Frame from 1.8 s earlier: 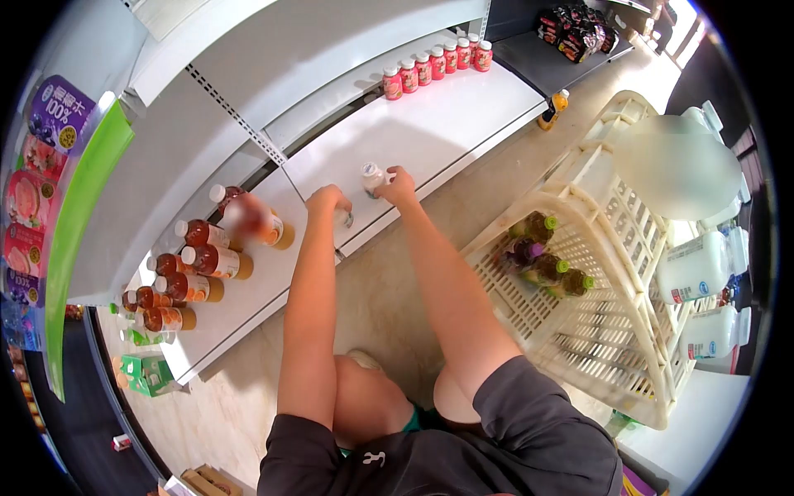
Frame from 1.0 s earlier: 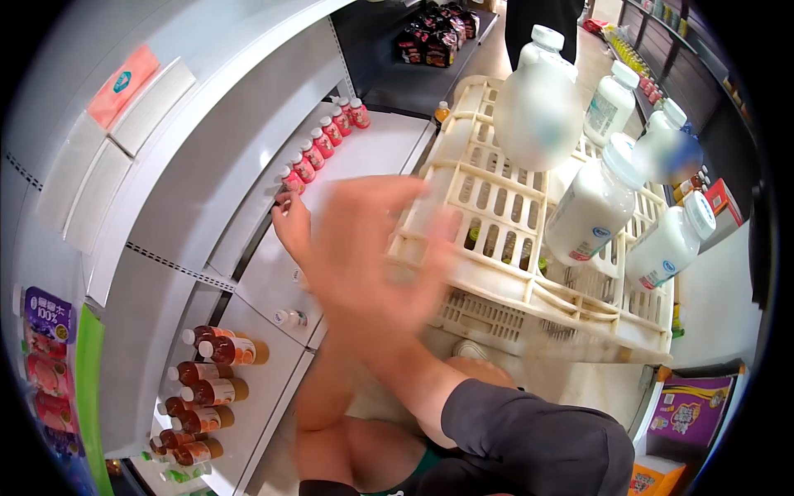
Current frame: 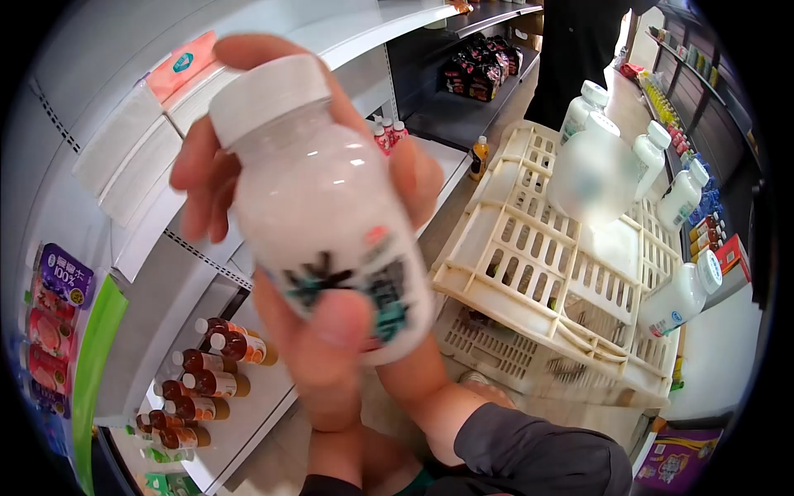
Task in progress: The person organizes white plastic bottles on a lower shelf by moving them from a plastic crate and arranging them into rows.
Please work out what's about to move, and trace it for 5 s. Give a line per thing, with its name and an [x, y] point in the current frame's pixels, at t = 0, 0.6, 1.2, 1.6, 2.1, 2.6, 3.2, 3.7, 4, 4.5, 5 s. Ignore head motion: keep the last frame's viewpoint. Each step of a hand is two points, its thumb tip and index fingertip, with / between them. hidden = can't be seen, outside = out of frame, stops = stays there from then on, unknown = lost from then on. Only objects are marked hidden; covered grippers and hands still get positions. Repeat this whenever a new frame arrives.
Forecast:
white plastic bottle: [325, 217] [279, 211] [331, 218] [357, 256] [360, 263] stops
white plastic bottle: [588, 171] [588, 171] [588, 171] [588, 171] [588, 171] [588, 171] [588, 171] [567, 168] [553, 163] [372, 158] [304, 171]
left hand: [421, 291]/[324, 176] [307, 229]/[274, 185] [325, 237]/[318, 209] [351, 257]/[353, 247] [359, 265]/[358, 257] [340, 244]/[339, 238] [326, 157]/[316, 139] [577, 173]/[559, 129] [588, 187]/[570, 137] [407, 147]/[315, 119] [349, 188]/[314, 166]
right hand: [405, 120]/[239, 56] [251, 208]/[284, 204] [324, 204]/[338, 206] [354, 244]/[366, 246] [358, 257]/[374, 256] [359, 246]/[363, 249] [390, 92]/[381, 87] [595, 119]/[529, 74] [608, 115]/[542, 68] [376, 121]/[266, 128] [313, 158]/[280, 168]

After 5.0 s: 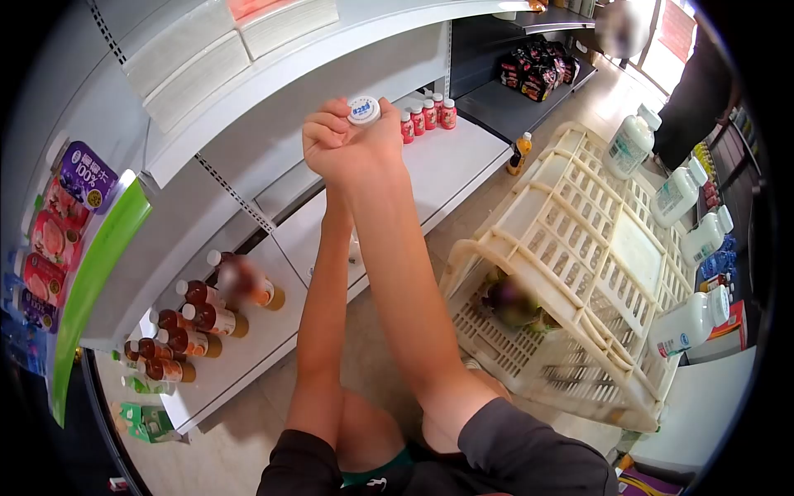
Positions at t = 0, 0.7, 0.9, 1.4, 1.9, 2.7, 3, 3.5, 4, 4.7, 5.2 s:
white plastic bottle: [362, 118] [393, 163] [394, 161] [419, 187] [437, 207] [424, 200] [419, 194] [458, 183] [472, 177] [411, 204] [411, 204]
left hand: [403, 144]/[373, 116] [391, 189]/[380, 172] [393, 192]/[382, 178] [436, 191]/[425, 176] [436, 213]/[417, 201] [433, 206]/[403, 191] [435, 200]/[401, 181] [467, 185]/[464, 171] [471, 183]/[472, 171] [504, 263]/[510, 228] [496, 276]/[506, 230]
right hand: [378, 105]/[347, 105] [398, 152]/[375, 155] [392, 149]/[374, 158] [418, 155]/[409, 166] [381, 155]/[376, 159] [373, 143]/[366, 147] [345, 134]/[341, 139] [255, 120]/[249, 131] [297, 326]/[308, 326] [596, 409]/[597, 399] [597, 411]/[605, 393]

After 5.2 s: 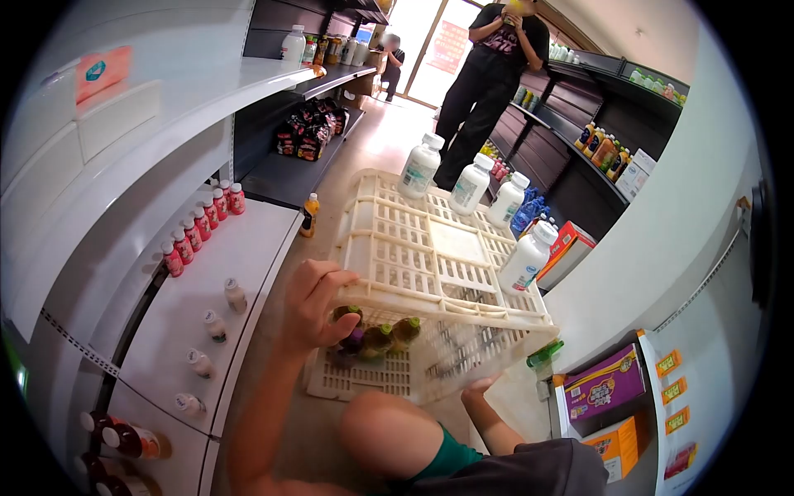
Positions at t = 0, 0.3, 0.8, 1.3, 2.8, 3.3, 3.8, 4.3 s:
white plastic bottle: [527, 258] [527, 258] [527, 258] [527, 258] [230, 200] [247, 250] [254, 275] [248, 274]
left hand: [365, 316]/[350, 278] [369, 302]/[353, 267] [377, 267]/[362, 237] [378, 242]/[362, 213] [255, 226]/[222, 180] [243, 265]/[237, 238] [234, 294]/[230, 276] [240, 295]/[237, 279]
right hand: [500, 368]/[494, 354] [501, 360]/[495, 346] [501, 340]/[493, 327] [496, 326]/[492, 317] [223, 180]/[240, 180] [238, 231]/[251, 238] [242, 267]/[253, 266] [236, 275]/[245, 265]

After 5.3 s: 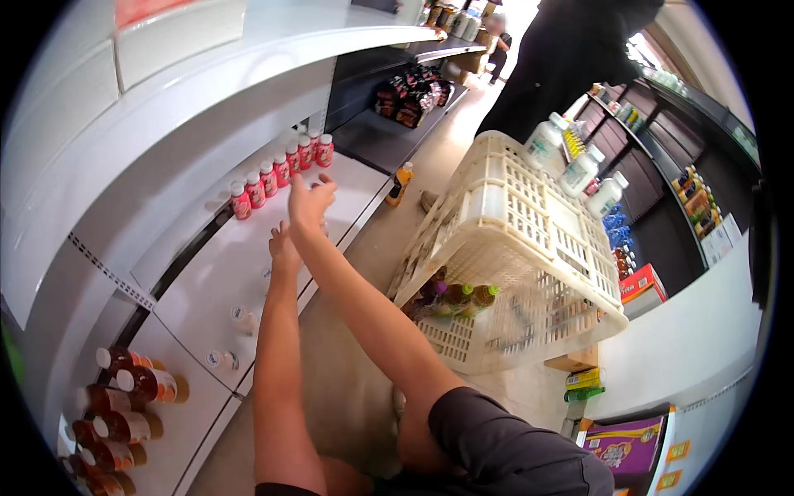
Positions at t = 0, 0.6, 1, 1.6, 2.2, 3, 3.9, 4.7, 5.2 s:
white plastic bottle: [545, 141] [545, 141] [544, 138] [449, 129] [341, 174] [353, 220] [336, 211] stops
left hand: [299, 239]/[296, 230] [422, 183]/[420, 171] [446, 190]/[447, 187] [467, 174]/[426, 115] [337, 200]/[322, 159] [329, 236]/[331, 220] [323, 242]/[330, 221] [375, 174]/[363, 146] [440, 194]/[437, 159]
right hand: [295, 176]/[323, 179] [513, 155]/[512, 138] [535, 127]/[559, 118] [427, 141]/[462, 91] [325, 164]/[335, 169] [343, 213]/[364, 215] [330, 215]/[346, 213] [377, 88]/[390, 84] [575, 129]/[598, 129]

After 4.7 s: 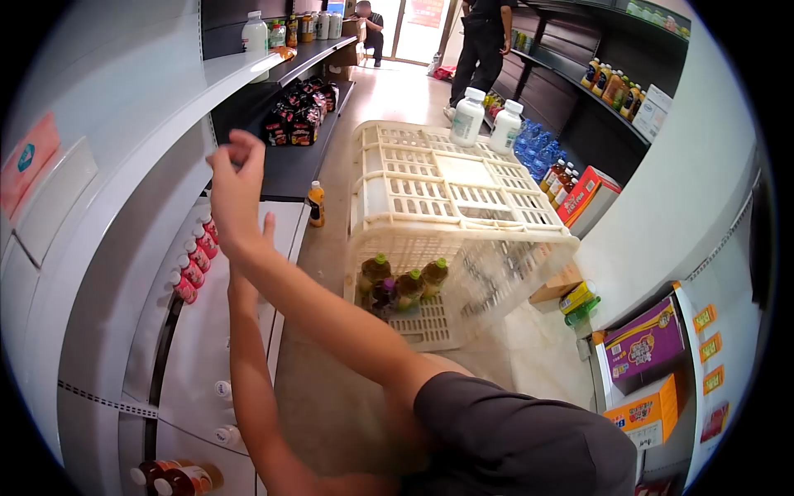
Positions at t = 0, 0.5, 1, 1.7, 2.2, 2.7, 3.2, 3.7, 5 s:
white plastic bottle: [468, 118] [466, 118] [467, 117] [231, 215] [234, 265] [204, 249] [261, 228] [301, 237] [277, 235]
left hand: [270, 218]/[249, 197] [322, 214]/[307, 183] [308, 227]/[294, 198] [265, 246]/[239, 206] [253, 296]/[231, 270] [219, 273]/[198, 251] [256, 268]/[236, 245] [266, 289]/[249, 267] [265, 297]/[249, 274]
right hand: [219, 153]/[233, 140] [439, 83]/[465, 71] [452, 108]/[479, 91] [197, 239]/[229, 192] [217, 262]/[241, 240] [193, 249]/[211, 232] [240, 224]/[259, 215] [284, 228]/[306, 226] [279, 249]/[291, 239]

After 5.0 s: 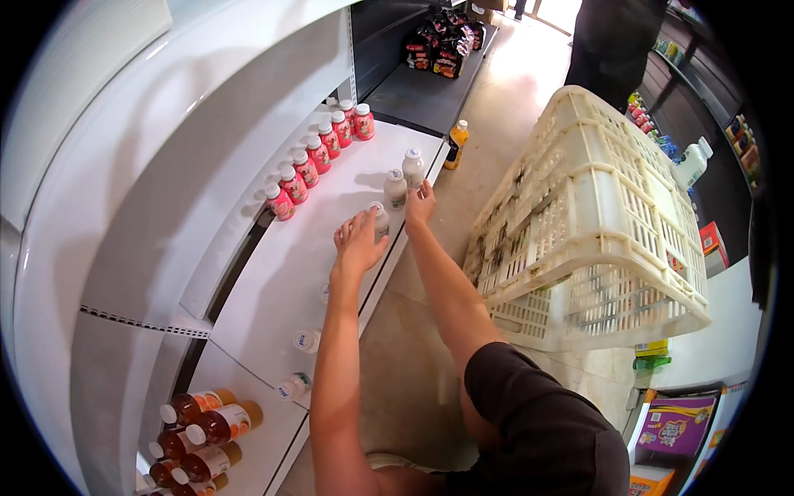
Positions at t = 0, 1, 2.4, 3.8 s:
white plastic bottle: [691, 164] [691, 164] [700, 160] [373, 194]
left hand: [385, 241]/[372, 209] [515, 207]/[514, 152] [584, 230]/[579, 163] [368, 218]/[350, 187]

